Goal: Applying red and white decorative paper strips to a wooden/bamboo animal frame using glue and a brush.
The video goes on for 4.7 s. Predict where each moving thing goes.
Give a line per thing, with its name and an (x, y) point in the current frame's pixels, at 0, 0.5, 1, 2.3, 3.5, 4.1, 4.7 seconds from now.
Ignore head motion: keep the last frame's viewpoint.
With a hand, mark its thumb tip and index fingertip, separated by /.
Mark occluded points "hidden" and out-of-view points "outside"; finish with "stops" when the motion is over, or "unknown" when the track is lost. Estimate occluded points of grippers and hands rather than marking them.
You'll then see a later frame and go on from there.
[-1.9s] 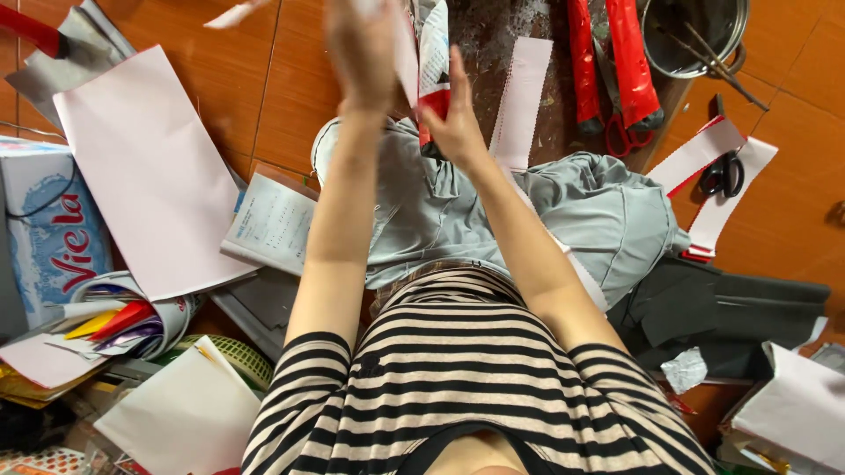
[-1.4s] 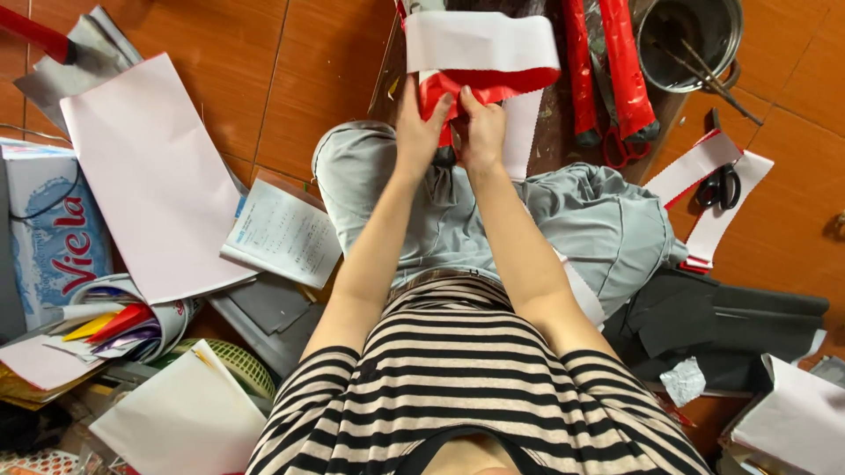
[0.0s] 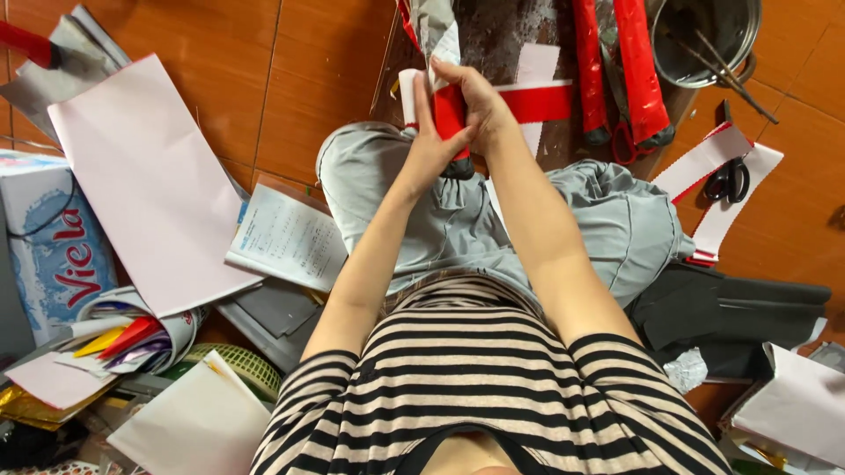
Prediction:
bamboo horse frame with red legs: (522, 33) (527, 3) outside outside outside outside outside
red and white paper strip: (495, 103) (434, 42) (505, 40) outside outside outside outside
left hand: (474, 130)/(422, 72) outside (447, 75)/(403, 41) outside (404, 2)/outside outside outside
right hand: (435, 57)/(428, 74) (424, 83)/(452, 45) (458, 62)/(453, 62) (426, 43)/(427, 38) outside outside/(395, 12) outside/(399, 13)

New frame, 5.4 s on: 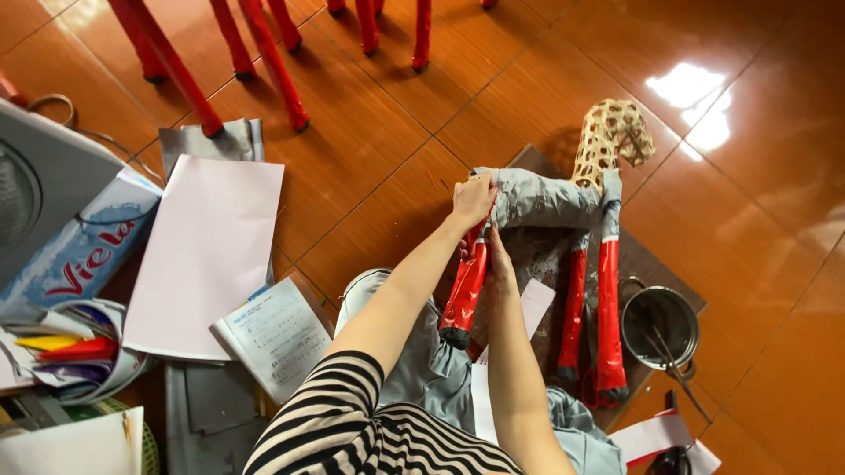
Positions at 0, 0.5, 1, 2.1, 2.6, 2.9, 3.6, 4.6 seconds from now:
bamboo horse frame with red legs: (541, 231) (540, 213) (494, 144) (463, 184) (441, 195) (436, 206) (451, 173) (451, 173)
red and white paper strip: (478, 227) (497, 189) hidden hidden hidden hidden hidden hidden
red and white paper strip: (483, 402) (483, 402) (483, 402) (483, 402) (483, 402) (483, 402) (494, 437) (504, 403)
left hand: (497, 187)/(493, 184) (475, 197)/(456, 174) (434, 237)/(421, 194) (392, 229)/(398, 208) (394, 241)/(396, 210) (391, 248)/(383, 216) (440, 331)/(439, 338) (497, 358)/(530, 352)
right hand: (494, 224)/(467, 231) (485, 261)/(488, 247) (520, 266)/(516, 228) (496, 281)/(503, 253) (463, 285)/(482, 257) (444, 296)/(477, 268) (501, 429)/(522, 412) (515, 432)/(511, 425)

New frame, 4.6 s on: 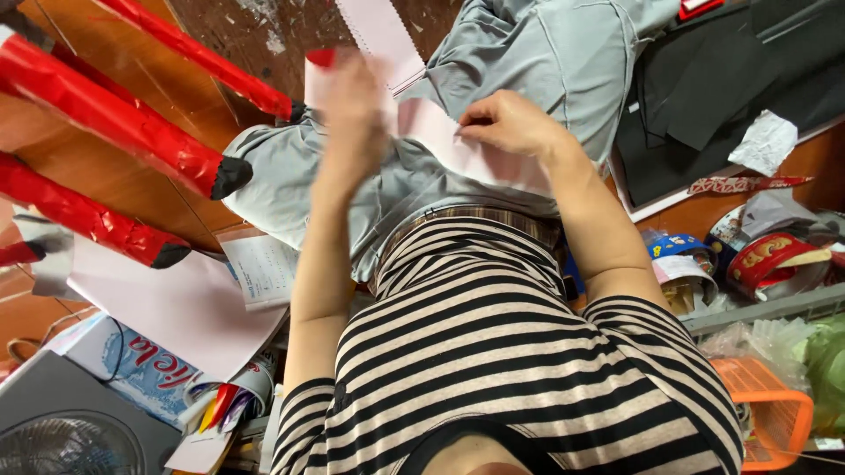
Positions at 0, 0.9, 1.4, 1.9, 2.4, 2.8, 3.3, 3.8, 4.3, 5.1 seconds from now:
red and white paper strip: (429, 129) (442, 157) (453, 149) (455, 95) (405, 144) (371, 75) outside outside outside outside
left hand: (369, 115)/(374, 65) (432, 160)/(432, 153) (414, 147)/(413, 137) (396, 78)/(423, 80) (410, 118)/(397, 63) (399, 100)/(364, 38) (359, 37)/(346, 23) (362, 40)/(350, 45) (368, 37)/(366, 30) (373, 48)/(381, 35)
right hand: (463, 136)/(458, 132) (432, 150)/(434, 147) (431, 103)/(449, 118) (391, 250)/(382, 242) (376, 230)/(370, 224) (379, 17)/(374, 18) outside outside outside (395, 18)/outside

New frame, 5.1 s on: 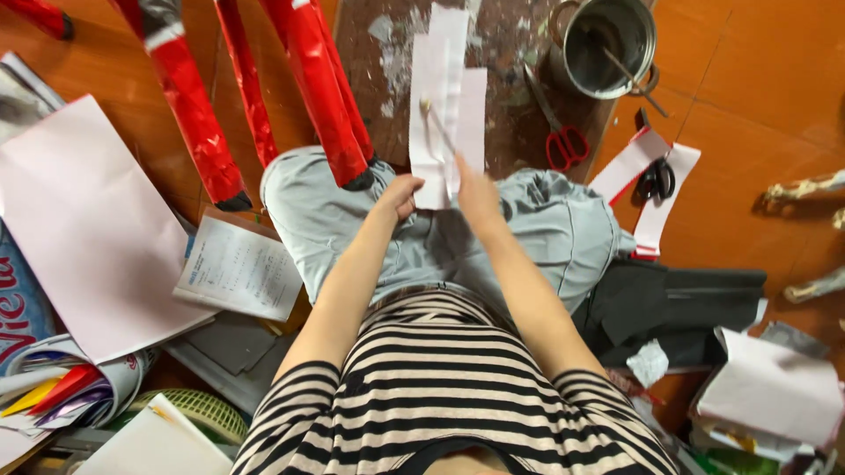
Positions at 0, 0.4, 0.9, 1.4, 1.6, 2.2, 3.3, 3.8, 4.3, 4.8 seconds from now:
red and white paper strip: (440, 106) (434, 134) (432, 137) (439, 132) (440, 122) (492, 156) (365, 284) (320, 80) (341, 58) (321, 62)
wooden glue brush: (440, 129) (472, 201) (485, 165) (465, 110) (496, 112) (756, 329) stops
left hand: (426, 178)/(436, 173) (422, 163)/(439, 164) (416, 181)/(432, 182) (418, 210)/(433, 213) (422, 205)/(436, 208) (492, 182)/(488, 146) (277, 286)/(271, 268) (246, 146)/(238, 135) (179, 103)/(173, 98) (275, 77)/(264, 64)
right hand: (467, 177)/(458, 152) (486, 251)/(479, 232) (499, 216)/(493, 196) (460, 153)/(455, 127) (489, 150)/(485, 126) (569, 178)/(526, 172) (435, 311)/(433, 310) (376, 67)/(370, 78) outside/(428, 1) (358, 17)/(353, 30)

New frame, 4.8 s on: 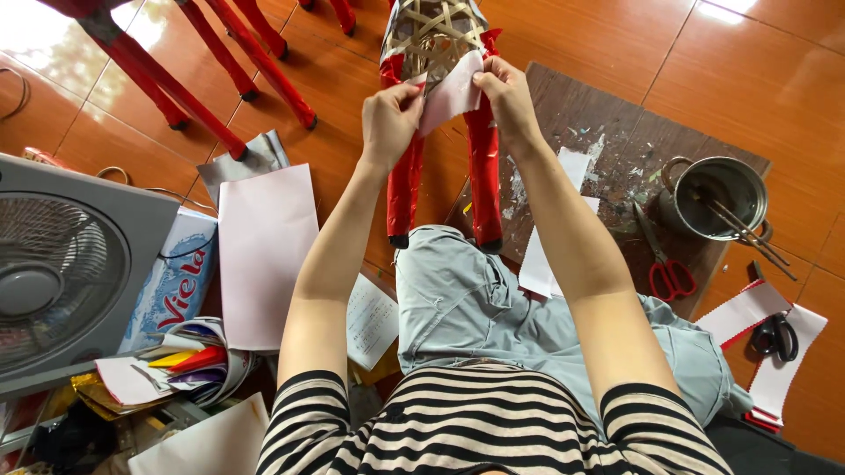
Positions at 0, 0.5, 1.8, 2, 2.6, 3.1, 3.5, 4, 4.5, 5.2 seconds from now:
bamboo horse frame with red legs: (442, 86) (442, 86) (455, 101) (454, 98) (446, 102) (453, 101) (452, 105) (454, 107) (470, 127) (436, 144)
red and white paper strip: (449, 95) (446, 102) (408, 90) (406, 87) (404, 108) (412, 112) (409, 116) (410, 117) (424, 126) (396, 122)
left hand: (421, 96)/(418, 90) (417, 107)/(417, 96) (386, 87)/(395, 96) (382, 87)/(396, 91) (382, 87)/(386, 93) (392, 90)/(394, 77) (383, 77)/(395, 104) (388, 107)/(386, 76) (407, 218)/(398, 192) (395, 227)/(384, 194)
right hand: (479, 75)/(474, 81) (479, 87)/(475, 94) (435, 126)/(441, 95) (428, 108)/(436, 92) (423, 103)/(415, 111) (432, 103)/(424, 113) (429, 106)/(419, 114) (420, 94)/(428, 124) (444, 103)/(435, 114) (458, 238)/(492, 200)

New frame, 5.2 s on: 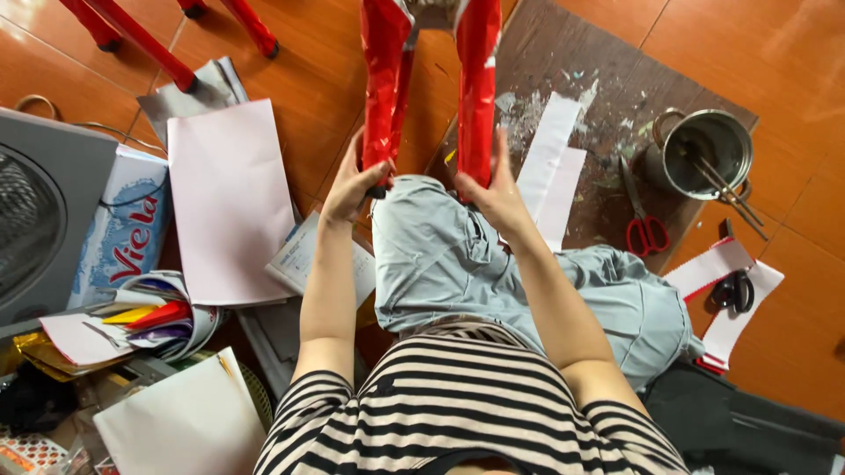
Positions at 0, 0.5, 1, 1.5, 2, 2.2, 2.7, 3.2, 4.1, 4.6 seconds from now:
bamboo horse frame with red legs: (433, 59) (418, 100) (435, 65) stops
red and white paper strip: (545, 158) (545, 158) (563, 179) (564, 188) (555, 180) (549, 186) (533, 189) (527, 211) (544, 195) (543, 198)
wooden glue brush: (720, 187) (720, 187) (720, 187) (838, 200) (732, 180) (690, 167) (601, 115) (583, 227) (656, 124) (642, 141)
left hand: (387, 163)/(374, 123) (335, 155)/(355, 128) (514, 236)/(509, 229) (510, 240)/(501, 219) (503, 229)/(512, 231) (506, 230)/(513, 233) (500, 245)/(504, 249) (503, 229)/(516, 238) (495, 250)/(507, 256) (496, 251)/(507, 256)
right hand: (459, 176)/(498, 129) (458, 195)/(494, 142) (603, 237)/(609, 215) (728, 254)/(733, 239) (638, 234)/(623, 231) (631, 222)/(612, 220) (573, 195)/(572, 175) (544, 318)/(542, 304) (572, 186)/(571, 174) (574, 202)/(575, 184)

